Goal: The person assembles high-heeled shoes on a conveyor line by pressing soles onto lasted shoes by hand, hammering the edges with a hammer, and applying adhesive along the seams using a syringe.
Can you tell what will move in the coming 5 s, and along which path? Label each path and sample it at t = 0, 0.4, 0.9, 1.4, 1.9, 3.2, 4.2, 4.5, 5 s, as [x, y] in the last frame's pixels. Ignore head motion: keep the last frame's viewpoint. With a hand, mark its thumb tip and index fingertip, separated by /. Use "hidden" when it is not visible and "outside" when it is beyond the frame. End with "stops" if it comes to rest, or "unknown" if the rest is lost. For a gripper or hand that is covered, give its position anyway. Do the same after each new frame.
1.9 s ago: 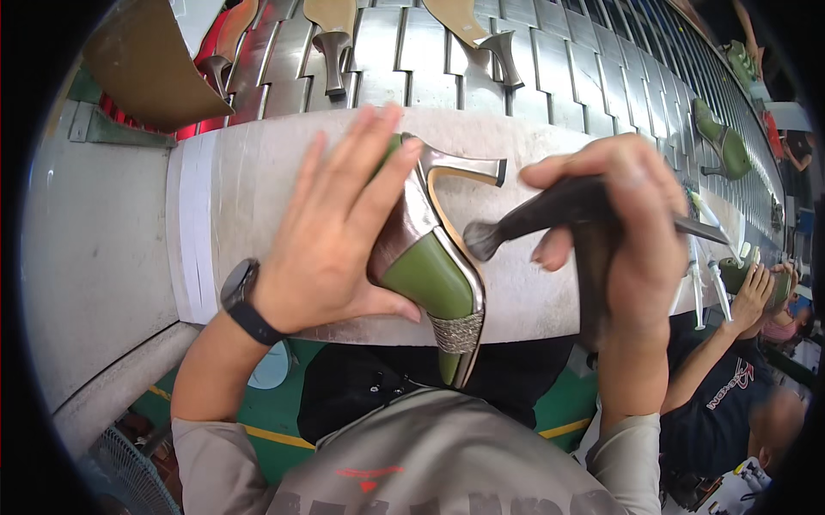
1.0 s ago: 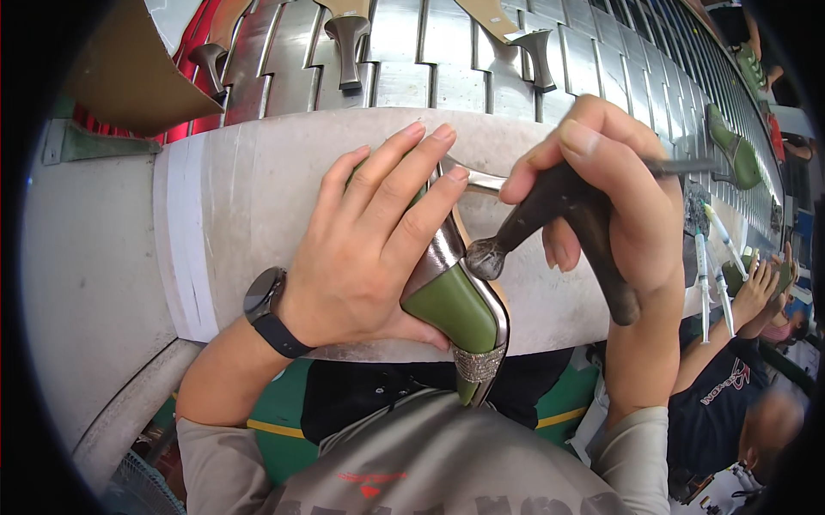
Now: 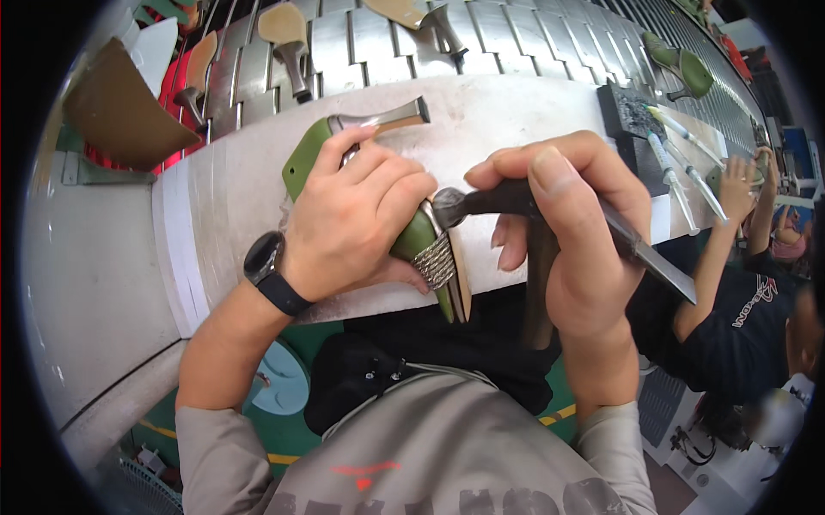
cobbler's hammer: [535, 206] [527, 195] [529, 196] [550, 177] stops
green high-heeled shoe on last: [406, 225] [401, 225] [381, 197] outside outside [545, 7] stops
green shoe upper on last: hidden hidden outside outside outside outside [244, 247] [231, 235] [136, 205]
tan sole with metallic heel: [419, 18] [419, 18] [419, 18] [419, 18] [396, 5] [487, 28] [477, 127] [406, 179] [455, 173]
left hand: [412, 267]/[430, 179] [406, 270]/[423, 183] [398, 246]/[397, 153] [446, 31]/[443, 10] [404, 34]/[405, 16] outside [186, 306]/[159, 285] [201, 318]/[181, 295] [55, 193]/[71, 124]
right hand: [556, 154]/[503, 152] [523, 146]/[491, 162] [522, 189]/[526, 140] [498, 78]/[581, 26] [523, 9]/[575, 2] [481, 39]/outside [434, 218]/[445, 202] [395, 158]/[397, 167] [442, 205]/[453, 212]

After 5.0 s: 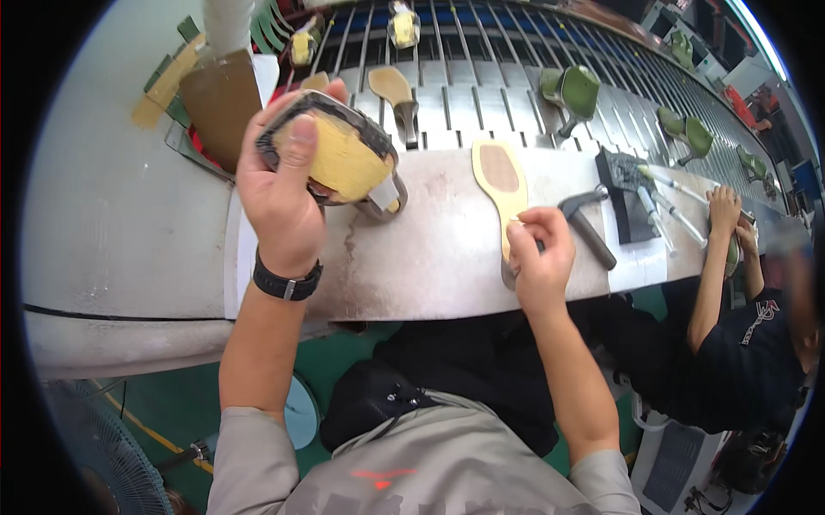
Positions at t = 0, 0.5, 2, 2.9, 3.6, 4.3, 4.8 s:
green shoe upper on last: [342, 157] [341, 163] [442, 238] [381, 262] [439, 230] [435, 236] [405, 250]
tan sole with metallic heel: [509, 206] [510, 346] [440, 305] [411, 336] [463, 212] [451, 197] [416, 218]
left hand: [296, 115]/[300, 87] [263, 107]/[305, 80] [430, 305]/[475, 205] [404, 257]/[406, 246] [410, 74]/[491, 100] [389, 97]/[491, 91] [404, 134]/[463, 118]
right hand: [500, 226]/[507, 233] [556, 359]/[531, 336] [463, 325]/[427, 338] [406, 353]/[399, 372] [519, 210]/[470, 224] [519, 207]/[467, 216] [486, 233]/[440, 254]

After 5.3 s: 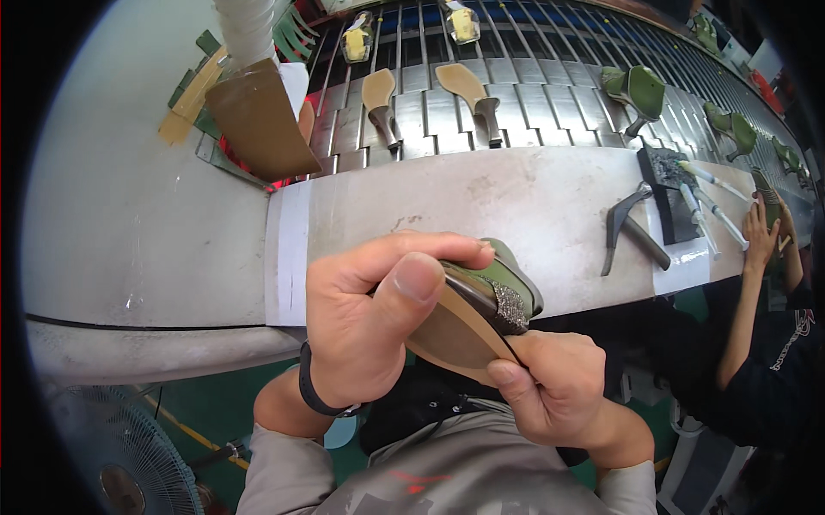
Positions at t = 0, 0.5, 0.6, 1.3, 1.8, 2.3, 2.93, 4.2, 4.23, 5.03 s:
green shoe upper on last: [496, 286] [468, 281] [466, 278] [492, 216] [498, 210] [501, 208] [499, 240] [384, 275] [384, 275] [380, 283]
tan sole with metallic heel: [462, 337] [434, 336] [430, 333] [489, 270] [496, 263] [502, 260] [535, 253] [399, 291] [399, 290] [390, 285]
left hand: [419, 257]/[471, 249] [431, 269]/[422, 250] [429, 272]/[415, 247] [464, 270]/[471, 238] [472, 260]/[483, 243] [476, 259]/[482, 251] [537, 187]/[527, 162] [329, 230]/[436, 232] [329, 231]/[435, 231] [330, 203]/[423, 211]
right hand: [483, 360]/[492, 350] [454, 355]/[470, 351] [457, 348]/[479, 351] [515, 272]/[529, 261] [512, 264]/[523, 255] [526, 258]/[533, 243] [569, 237]/[571, 228] [414, 296]/[408, 270] [414, 295]/[407, 270] [397, 268]/[385, 242]

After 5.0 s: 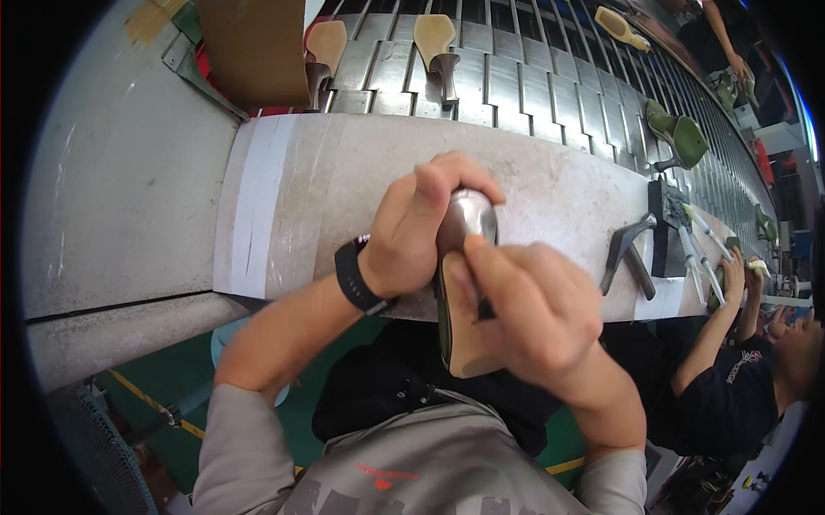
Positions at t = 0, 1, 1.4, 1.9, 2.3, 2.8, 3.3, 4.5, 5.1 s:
green shoe upper on last: [445, 277] [463, 251] [467, 262] [471, 265] [469, 265] [471, 264] [474, 267] [494, 248] [531, 227]
tan sole with metallic heel: [464, 283] [498, 250] [502, 256] [504, 259] [504, 261] [504, 257] [508, 263] [497, 287] [562, 233]
left hand: [421, 161]/[493, 194] [513, 125]/[513, 154] [506, 119]/[520, 151] [483, 104]/[513, 144] [484, 98]/[515, 145] [525, 143]/[524, 151] [539, 153]/[524, 155] [471, 310]/[480, 249] [512, 246]/[492, 193]
right hand: [470, 262]/[480, 232] [467, 206]/[502, 219] [495, 241]/[522, 255] [491, 241]/[520, 253] [481, 229]/[514, 252] [506, 256]/[504, 225] [490, 239]/[491, 218] [480, 299]/[518, 213] [656, 246]/[622, 232]

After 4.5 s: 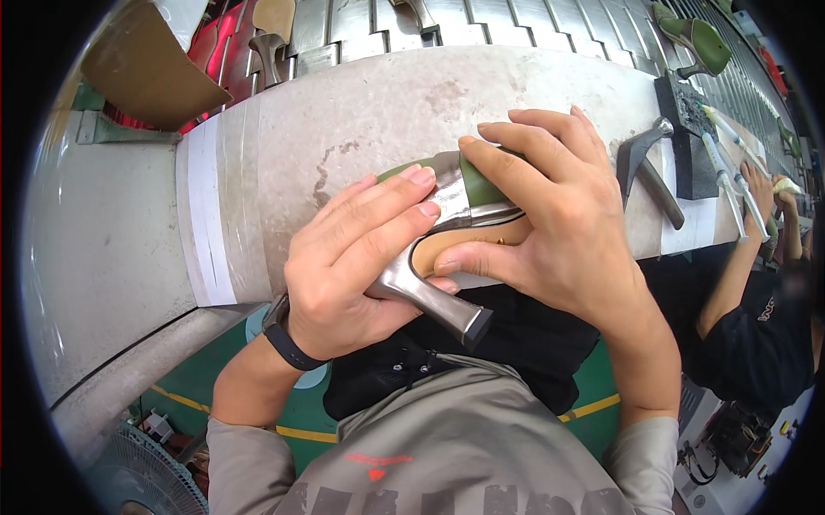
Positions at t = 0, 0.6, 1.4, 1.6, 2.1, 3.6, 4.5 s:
green shoe upper on last: [458, 193] [479, 162] [423, 137] [434, 143] [470, 191] [523, 211] [518, 167]
tan sole with metallic heel: [470, 242] [529, 162] [479, 123] [494, 136] [523, 190] [570, 219] [531, 208]
left hand: [448, 272]/[434, 201] [467, 190]/[440, 126] [430, 59]/[464, 84] [465, 74]/[472, 89] [472, 99]/[501, 113] [551, 157]/[515, 164] [545, 221]/[543, 104]
right hand: [457, 258]/[480, 143] [680, 167]/[623, 148] [613, 238]/[579, 281] [555, 234]/[566, 283] [527, 233]/[504, 197] [552, 239]/[503, 217] [584, 232]/[588, 221]

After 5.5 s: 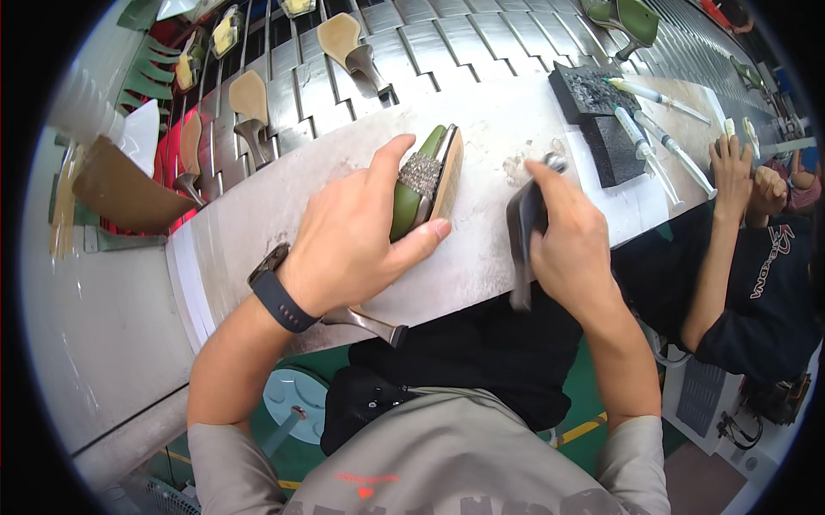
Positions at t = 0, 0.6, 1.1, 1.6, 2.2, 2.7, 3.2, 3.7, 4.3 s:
cobbler's hammer: [526, 216] [531, 226] [537, 118] [515, 207] [439, 339] [399, 361] [394, 365] [425, 326] [465, 213]
green shoe upper on last: [400, 219] [397, 216] [392, 218] [387, 229] [376, 233] [367, 241] [358, 243] [351, 250] [361, 250]
tan sole with metallic heel: [441, 212] [434, 213] [433, 212] [423, 225] [392, 257] [367, 287] [364, 286] [355, 291] [392, 255]
left hand: [432, 223]/[409, 139] [420, 257]/[435, 140] [414, 260]/[420, 138] [411, 263]/[415, 137] [400, 252]/[385, 131] [380, 255]/[367, 202] [367, 248]/[358, 202] [362, 248]/[355, 196] [396, 267]/[372, 180]
right hand: [543, 211]/[534, 167] [510, 207]/[489, 191] [474, 128]/[469, 116] [457, 227]/[450, 181] [402, 313]/[410, 273] [379, 335]/[374, 299] [360, 356]/[349, 314] [374, 331]/[369, 286] [419, 222]/[423, 188]

